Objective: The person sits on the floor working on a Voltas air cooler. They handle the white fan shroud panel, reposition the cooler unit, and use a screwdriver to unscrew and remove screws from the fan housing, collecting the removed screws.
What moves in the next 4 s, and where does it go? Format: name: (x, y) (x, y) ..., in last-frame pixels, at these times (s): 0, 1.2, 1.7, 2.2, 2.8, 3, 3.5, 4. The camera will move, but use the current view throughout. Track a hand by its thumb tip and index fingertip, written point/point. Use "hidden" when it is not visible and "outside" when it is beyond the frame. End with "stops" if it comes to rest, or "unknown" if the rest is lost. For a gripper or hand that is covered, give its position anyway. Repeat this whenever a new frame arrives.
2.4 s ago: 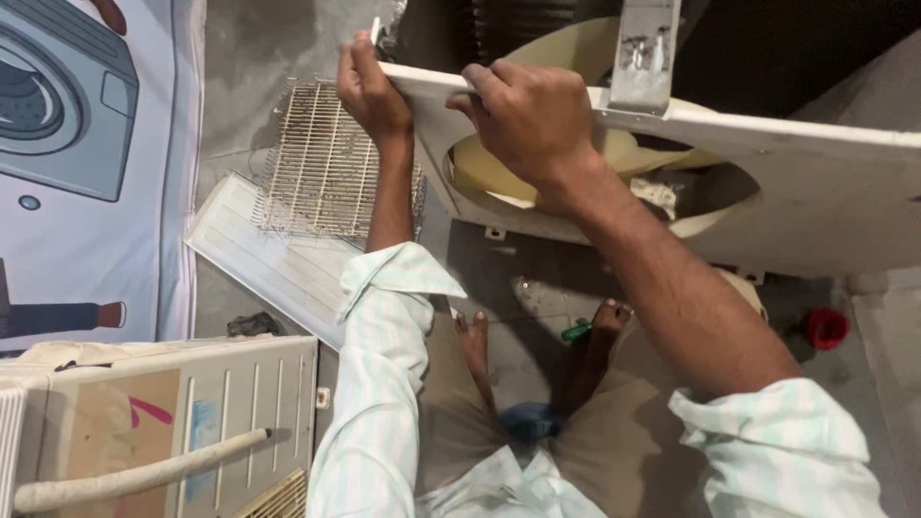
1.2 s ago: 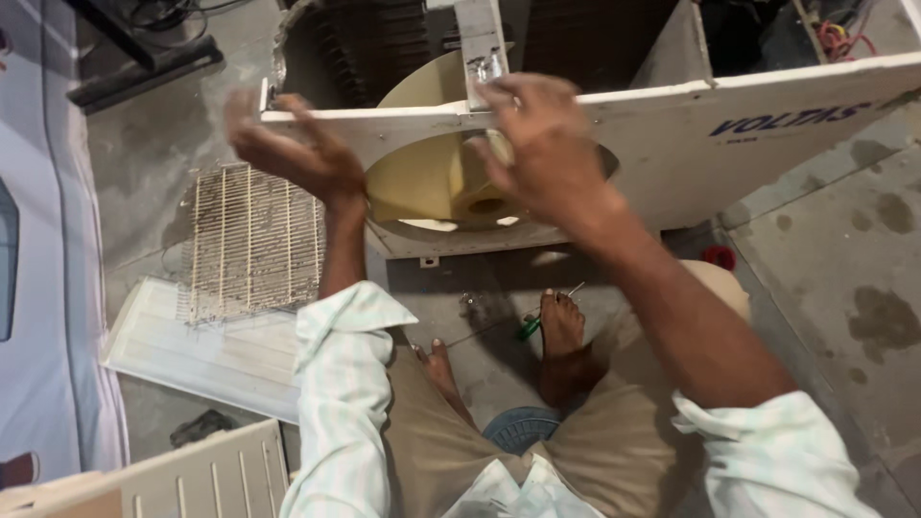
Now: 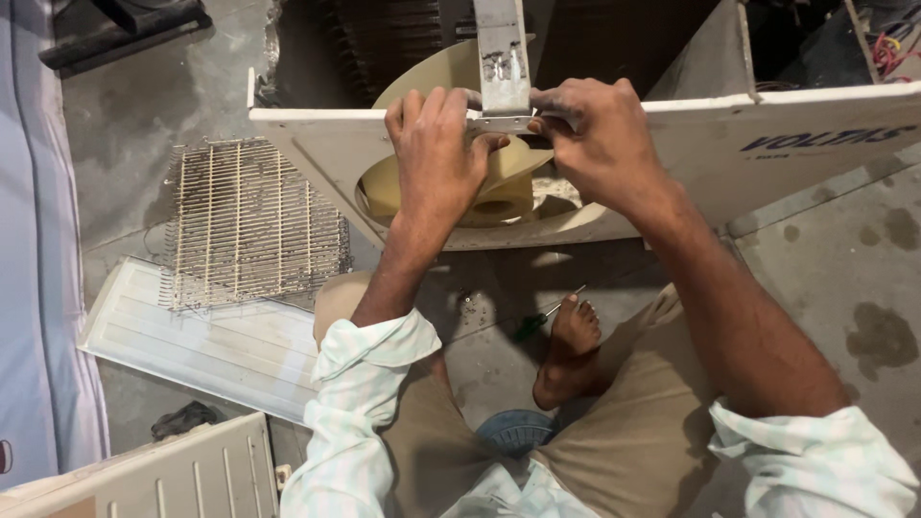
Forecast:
white Voltas fan shroud panel: (640, 170) (646, 175) (655, 171) (651, 172) (660, 186) (646, 175) (638, 185) (645, 185)
left hand: (500, 136)/(477, 105) (492, 79)/(455, 54) (486, 81)/(453, 63) (480, 84)/(448, 66) (519, 84)/(492, 52) (599, 117)/(587, 76) (681, 140)/(679, 91) (684, 125)/(701, 88)
right hand: (536, 122)/(528, 101) (532, 124)/(534, 102) (523, 127)/(535, 113) (519, 129)/(530, 118) (540, 177)/(558, 91) (588, 247)/(601, 189) (624, 316)/(625, 287) (595, 334)/(592, 313)

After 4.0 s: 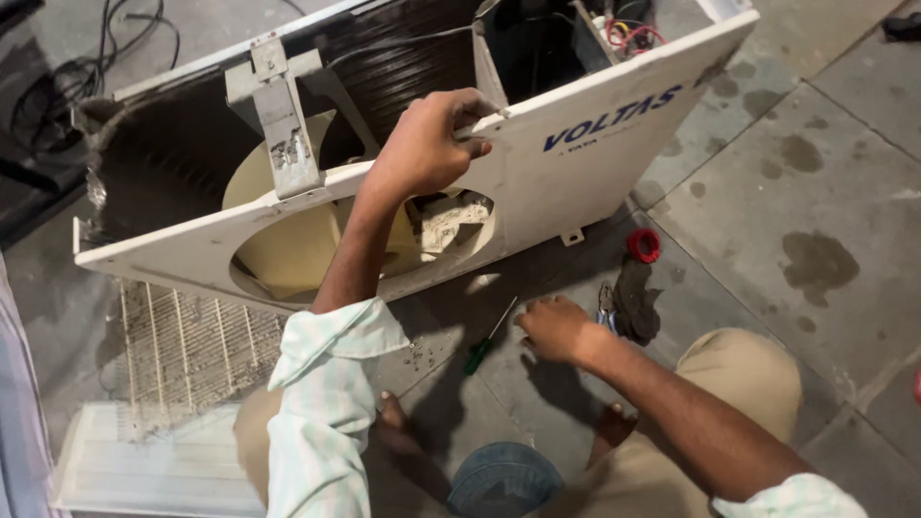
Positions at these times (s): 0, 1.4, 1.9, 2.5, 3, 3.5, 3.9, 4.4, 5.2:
green-handled screwdriver: (489, 338) (489, 338) (489, 338) (489, 338) (487, 341) (490, 343) (498, 348) (501, 352) (511, 296)
right hand: (527, 347)/(522, 326) (579, 375)/(578, 351) (604, 386)/(602, 366) (526, 374)/(524, 360) (468, 358)/(475, 344) (469, 366)/(480, 351) (477, 375)/(489, 355) (483, 379)/(492, 357) (507, 306)/(521, 299)

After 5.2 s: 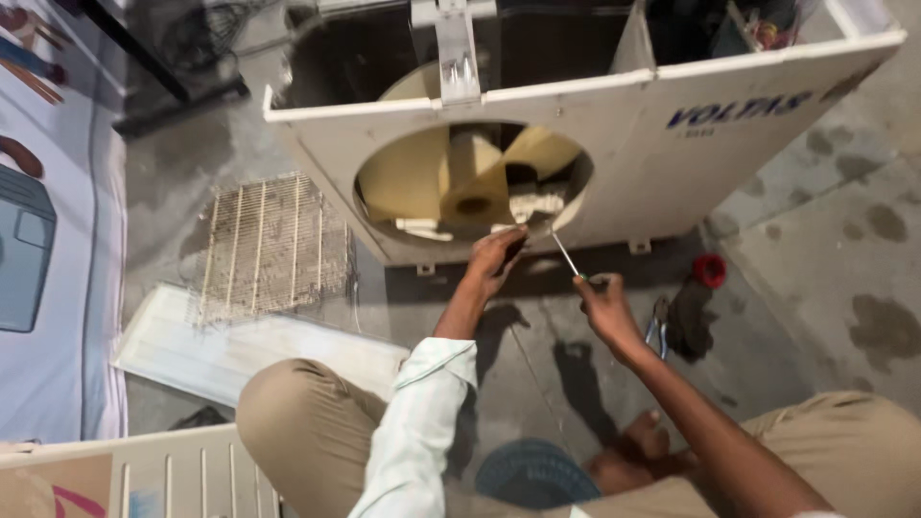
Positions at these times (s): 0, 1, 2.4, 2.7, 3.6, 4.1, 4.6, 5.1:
white Voltas fan shroud panel: (604, 165) (604, 165) (604, 165) (607, 173) (604, 182) stops
green-handled screwdriver: (578, 275) (642, 252) (651, 250) (675, 235) (666, 214) (665, 214) stops
small metal screw: hidden (592, 139) (619, 145) (656, 118) (646, 102) stops
left hand: (523, 225)/(528, 222) (571, 133)/(592, 132) (614, 136)/(620, 133) (628, 107)/(641, 52) (625, 114)/(642, 61) (619, 112)/(625, 83) (616, 116)/(617, 89) (622, 115)/(621, 90)
right hand: (576, 278)/(588, 280) (648, 266)/(646, 244) (672, 262)/(654, 245) (689, 247)/(677, 227) (670, 222)/(673, 203) (667, 222)/(671, 203) stops

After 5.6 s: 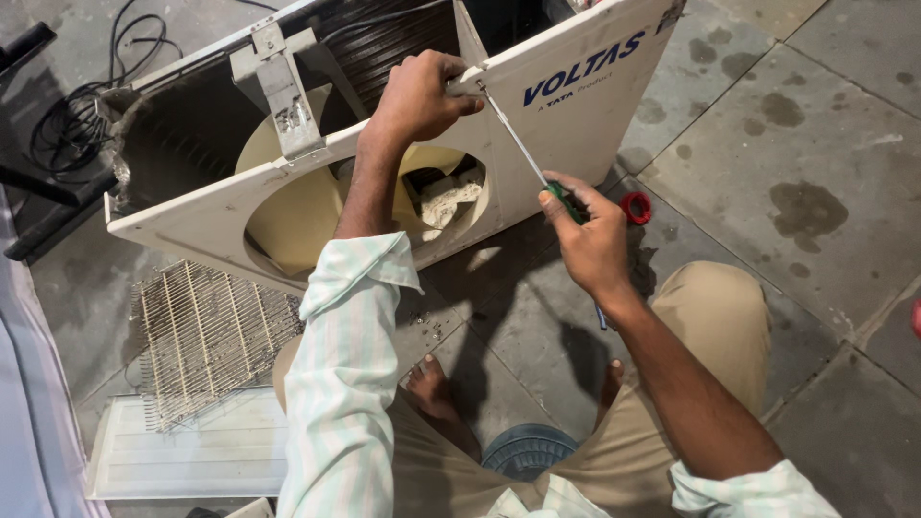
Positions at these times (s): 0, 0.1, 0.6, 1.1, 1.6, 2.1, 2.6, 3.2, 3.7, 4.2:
green-handled screwdriver: (547, 184) (547, 184) (541, 184) (525, 192) (538, 180) (546, 172) stops
left hand: (480, 105)/(472, 79) (480, 104)/(472, 78) (477, 102)/(471, 77) (476, 96)/(469, 76) (477, 94)/(471, 74) (478, 94)/(474, 73) (478, 94)/(473, 69) (475, 94)/(472, 72) (477, 96)/(471, 55) (478, 94)/(472, 60)
right hand: (543, 197)/(546, 176) (543, 196)/(545, 175) (540, 188)/(546, 192) (524, 195)/(536, 197) (532, 192)/(548, 181) (553, 176)/(548, 173) (555, 162)/(535, 178) (556, 161)/(540, 184) (543, 179)/(554, 173) (542, 179)/(559, 173)

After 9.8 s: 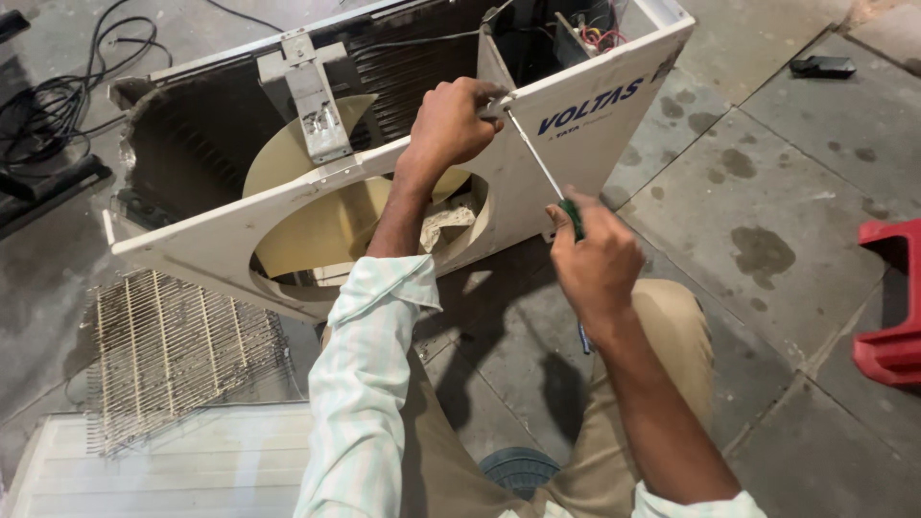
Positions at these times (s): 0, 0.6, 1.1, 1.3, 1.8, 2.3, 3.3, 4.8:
right hand: (555, 209)/(569, 196) (558, 209)/(565, 198) (562, 200)/(550, 211) (567, 197)/(554, 208) (573, 189)/(552, 205) (560, 199)/(552, 206) (566, 196)/(543, 204) (552, 207)/(553, 194)

